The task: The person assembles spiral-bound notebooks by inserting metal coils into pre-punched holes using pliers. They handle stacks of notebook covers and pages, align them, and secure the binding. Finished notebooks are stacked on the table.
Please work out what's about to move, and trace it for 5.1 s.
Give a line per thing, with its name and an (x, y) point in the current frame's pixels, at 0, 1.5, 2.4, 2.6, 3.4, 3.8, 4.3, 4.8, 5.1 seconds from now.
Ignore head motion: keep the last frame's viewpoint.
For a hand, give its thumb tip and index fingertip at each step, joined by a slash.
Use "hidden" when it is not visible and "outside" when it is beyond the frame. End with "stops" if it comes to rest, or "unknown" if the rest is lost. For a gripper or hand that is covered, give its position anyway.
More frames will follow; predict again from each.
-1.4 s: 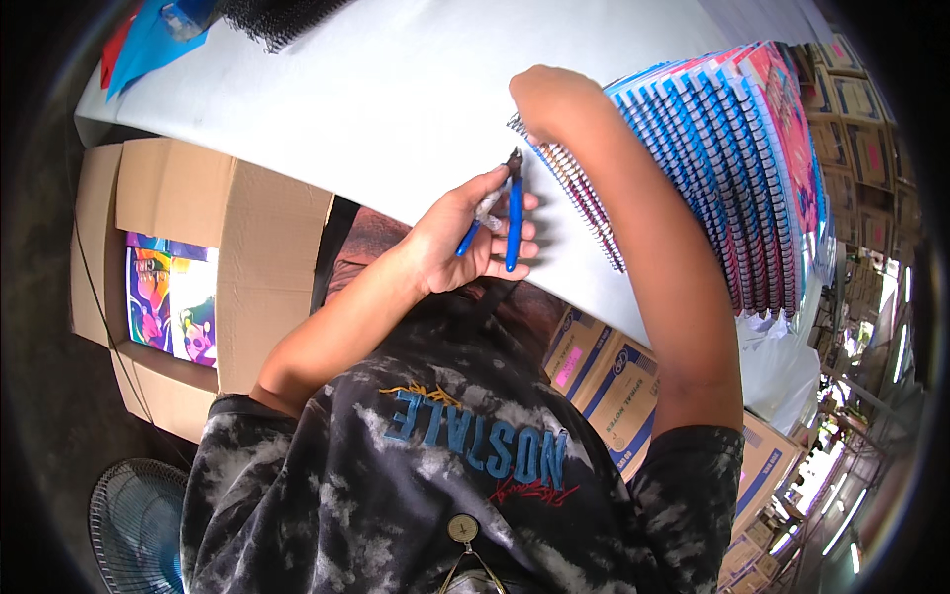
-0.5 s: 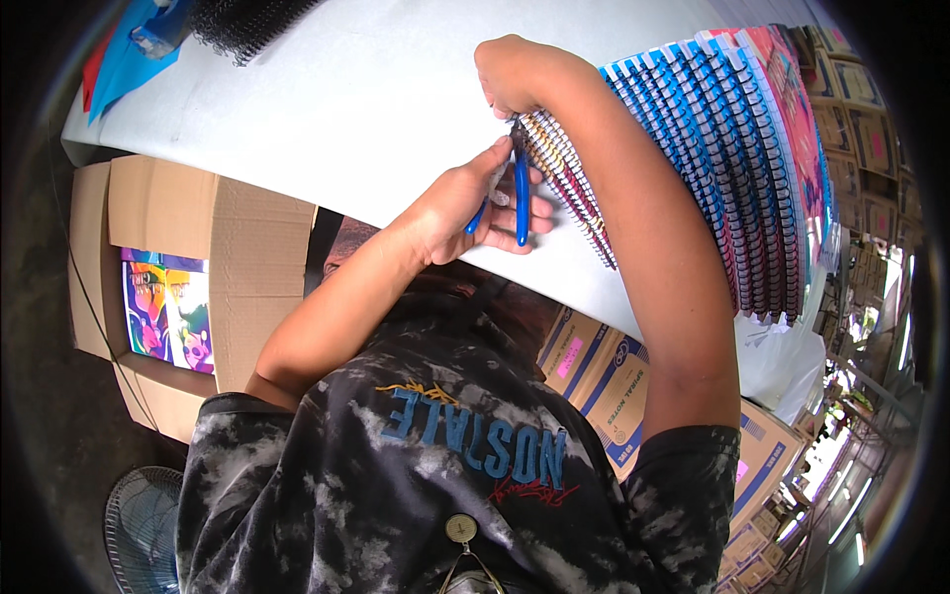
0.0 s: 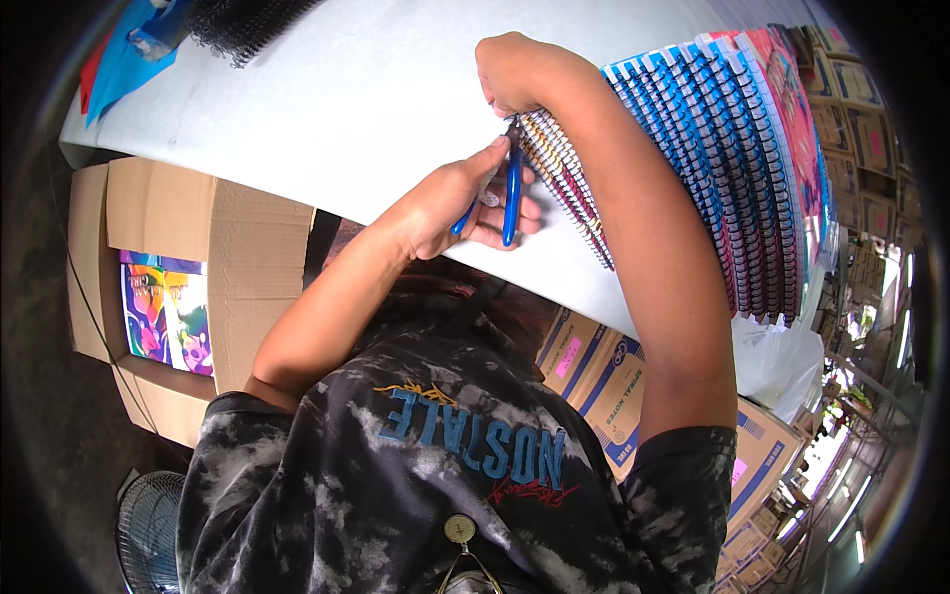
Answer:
blue-handled pliers: (499, 177) (517, 173) (493, 169) (517, 167) (500, 151) (487, 162) (468, 170) (490, 142) (471, 177)
stack of pink and blue spiral notebooks: (717, 166) (717, 166) (717, 166) (717, 166) (686, 184) (689, 191) stops
left hand: (500, 138)/(531, 186) (514, 135)/(545, 181) (502, 140)/(506, 182) (516, 167)/(506, 202) (510, 154)/(485, 179) (488, 131)/(497, 174) (457, 123)/(506, 179) (488, 141)/(469, 179) (471, 131)/(506, 191)
right hand: (511, 106)/(503, 93) (525, 94)/(505, 86) (670, 313)/(653, 336) (674, 301)/(658, 316) (600, 244)/(627, 244) (596, 240)/(624, 237) (591, 236)/(615, 238) (582, 235)/(618, 239) (576, 232)/(630, 235)

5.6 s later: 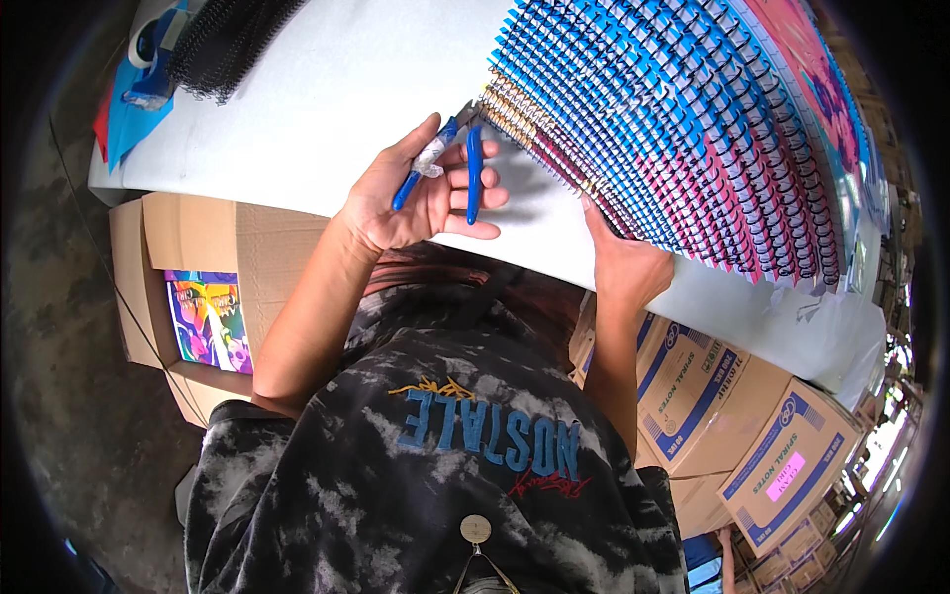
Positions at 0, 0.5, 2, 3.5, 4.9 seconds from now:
blue-handled pliers: (453, 154) (458, 154) (454, 134) (322, 102) (322, 102)
stack of pink and blue spiral notebooks: (686, 134) (685, 132) (675, 127) (701, 62) (734, 154)
left hand: (430, 116)/(498, 148) (436, 121)/(499, 143) (452, 149)/(429, 155) (502, 63)/(512, 48) (755, 199)/(723, 27)
right hand: (585, 199)/(645, 202) (586, 201)/(647, 201) (580, 208)/(641, 207) (751, 104)/(694, 78) (745, 218)/(737, 178)

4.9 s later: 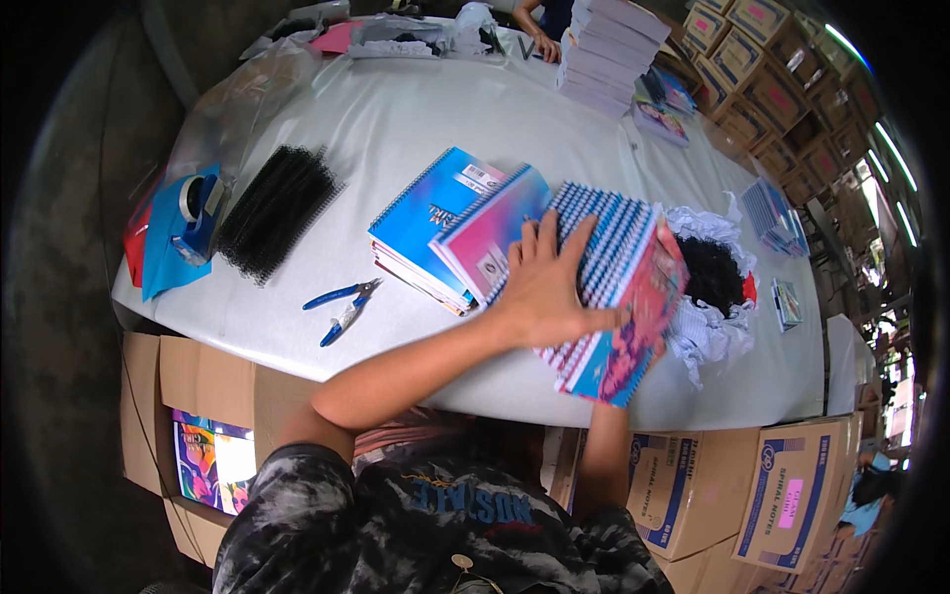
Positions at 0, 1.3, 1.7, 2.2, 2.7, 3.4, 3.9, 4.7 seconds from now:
stack of pink and blue spiral notebooks: (612, 294) (635, 385) (638, 385) (641, 389) (644, 383) (644, 386) (627, 438) (587, 467)
spiral notebook with blue and pink back cover: (487, 233) (487, 186) (522, 263) stops
orange-portrait spiral notebook with blue back: hidden (543, 296) (552, 293) (533, 331) (497, 246) (465, 226) stops
left hand: (616, 319)/(579, 215) (431, 164)/(423, 161) (557, 354)/(556, 284) (514, 411)/(528, 359) (391, 242)/(414, 231) (508, 320)/(480, 285) (606, 380)/(593, 387) (564, 369)/(565, 366)
right hand: (648, 332)/(636, 305) (692, 415)/(675, 392) (695, 415)/(678, 390) (698, 415)/(679, 391) (703, 409)/(678, 384) (703, 412)/(679, 389) (666, 484)/(656, 448) (645, 481)/(636, 447)

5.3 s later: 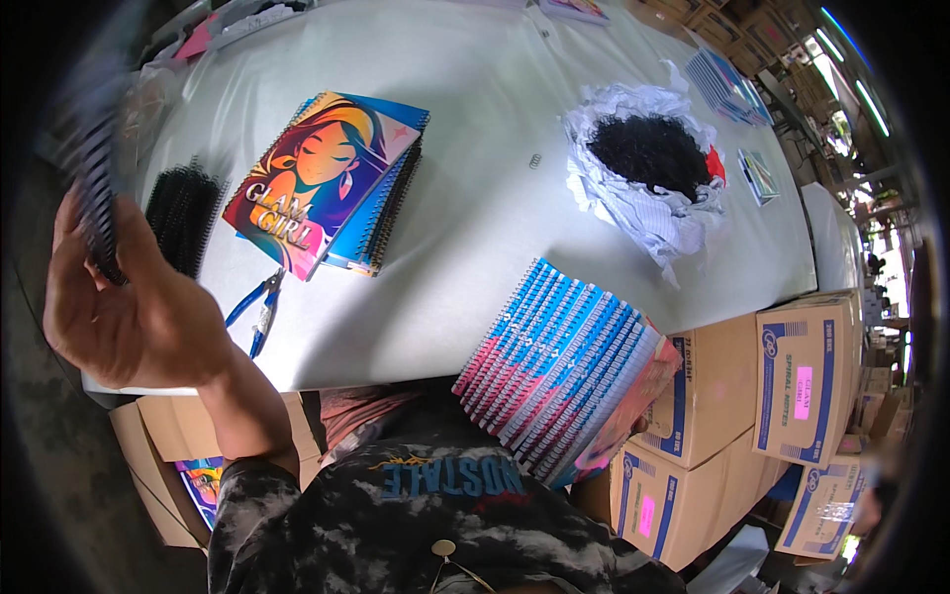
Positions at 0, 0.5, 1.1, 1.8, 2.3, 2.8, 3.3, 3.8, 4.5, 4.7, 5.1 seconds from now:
stack of pink and blue spiral notebooks: (564, 371) (564, 373) (548, 263) (524, 155) (524, 155) (528, 157) (569, 265) (578, 334) (530, 390) (570, 336) (565, 332)
orange-portrait spiral notebook with blue back: (98, 156) (334, 184) (332, 180) (332, 180) (326, 166) (321, 171) stops
pink and blue Glam Girl spiral notebook: hidden hidden hidden hidden hidden hidden (476, 193) (508, 199) (675, 252) (603, 322) (593, 327)
orange-portrait spiral notebook with blue back: hidden hidden hidden hidden hidden hidden hidden hidden (494, 191) (494, 191) (516, 203)
left hand: (117, 198)/(82, 231) (295, 252)/(317, 224) (506, 275)/(483, 220) (459, 257)/(436, 211) (295, 187)/(275, 149) (486, 160)/(453, 174) (519, 326)/(493, 273) (490, 226)/(455, 204) (564, 267)/(539, 242) (552, 340)/(515, 301) (500, 218)/(459, 177)
right hand: (632, 403)/(614, 366) (633, 411)/(617, 372) (615, 265)/(582, 247) (616, 153)/(590, 144) (622, 172)/(609, 164) (603, 148)/(566, 148) (641, 329)/(606, 297) (624, 410)/(602, 360) (636, 403)/(603, 353) (637, 404)/(599, 360) (614, 402)/(594, 358)

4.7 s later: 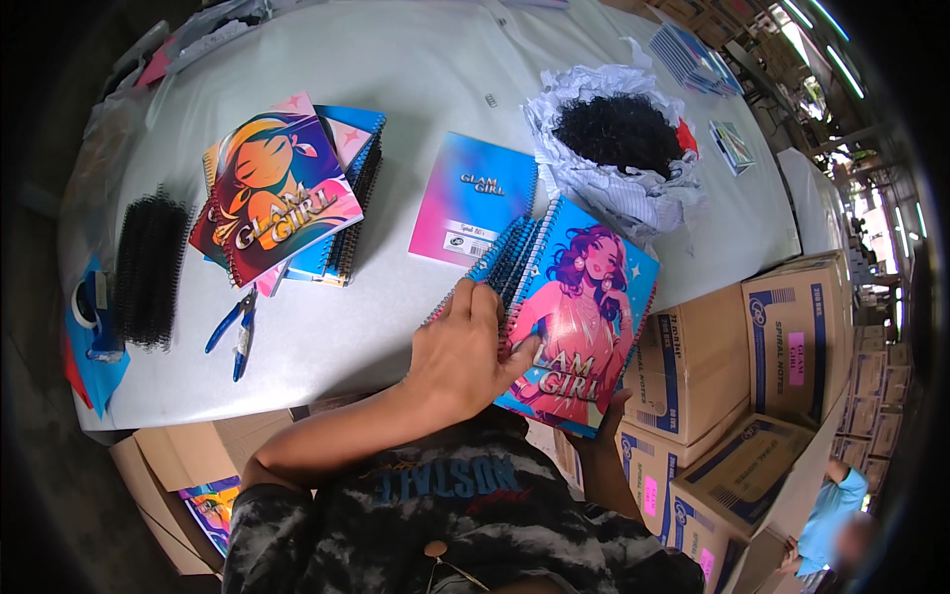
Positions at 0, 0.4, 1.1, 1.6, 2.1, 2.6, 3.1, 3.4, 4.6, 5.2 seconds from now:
stack of pink and blue spiral notebooks: (549, 327) (544, 322) (529, 335) (525, 248) (477, 135) (457, 136) stops
stack of orange and purple spiral notebooks: (307, 208) (307, 208) (307, 208) (307, 208) (307, 208) (307, 208) (307, 208) (307, 208) (292, 221) (289, 208)
pink and blue Glam Girl spiral notebook: (576, 315) (570, 316) (557, 343) (535, 236) (477, 110) (436, 118) stops
orange-portrait spiral notebook with blue back: (475, 200) (481, 195) (342, 103) (135, 203) (86, 283) (108, 287) (84, 335) outside (262, 186) (262, 177)
left hand: (529, 334)/(488, 297) (468, 212)/(422, 174) (282, 120)/(306, 126) (119, 278)/(119, 244) (105, 394)/(89, 371) (131, 384)/(113, 351) (47, 344)/(64, 269) (223, 164)/(196, 176) (241, 151)/(254, 148) (213, 196)/(251, 186)
right hand: (626, 388)/(583, 347) (602, 389)/(578, 345) (611, 383)/(584, 339) (592, 303)/(584, 263) (537, 131)/(507, 128) (525, 133)/(525, 112) (158, 347)/(190, 98) unknown

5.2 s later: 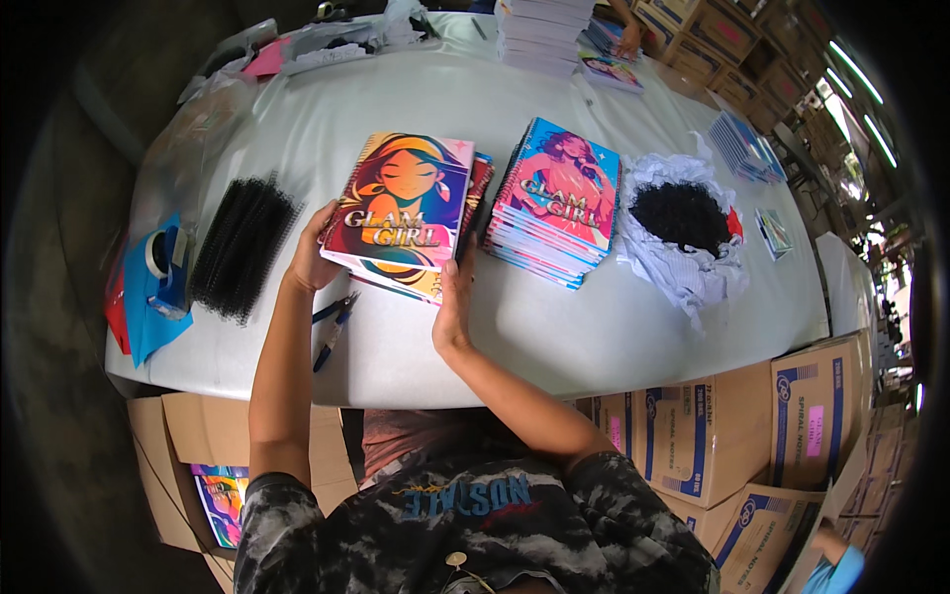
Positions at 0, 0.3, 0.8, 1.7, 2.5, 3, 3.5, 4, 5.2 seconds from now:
stack of pink and blue spiral notebooks: (554, 200) (554, 200) (550, 199) (553, 158) (575, 88) (582, 86) (562, 102) stops
stack of orange and purple spiral notebooks: (407, 230) (408, 200) (402, 195) (444, 148) (494, 84) (503, 77) stops
pink and blue Glam Girl spiral notebook: (560, 181) (560, 181) (563, 179) (559, 137) (577, 71) (586, 69) hidden hidden hidden
orange-portrait spiral notebook with blue back: (401, 195) (412, 165) (407, 170) (455, 122) (500, 59) (514, 56) hidden hidden hidden
left hand: (333, 199)/(367, 202) (339, 184)/(371, 179) (312, 193)/(361, 188) (371, 136)/(412, 139) (446, 63)/(463, 74) (509, 187)/(492, 160) (418, 440)/(429, 422) (222, 514)/(212, 525) (214, 533)/(203, 526)
right hand: (454, 260)/(473, 232) (473, 230)/(472, 210) (547, 282)/(578, 236) (560, 235)/(564, 209) (580, 138)/(614, 124) (575, 139)/(609, 119) (532, 293)/(534, 249) (363, 429)/(322, 388) (344, 403)/(305, 357)

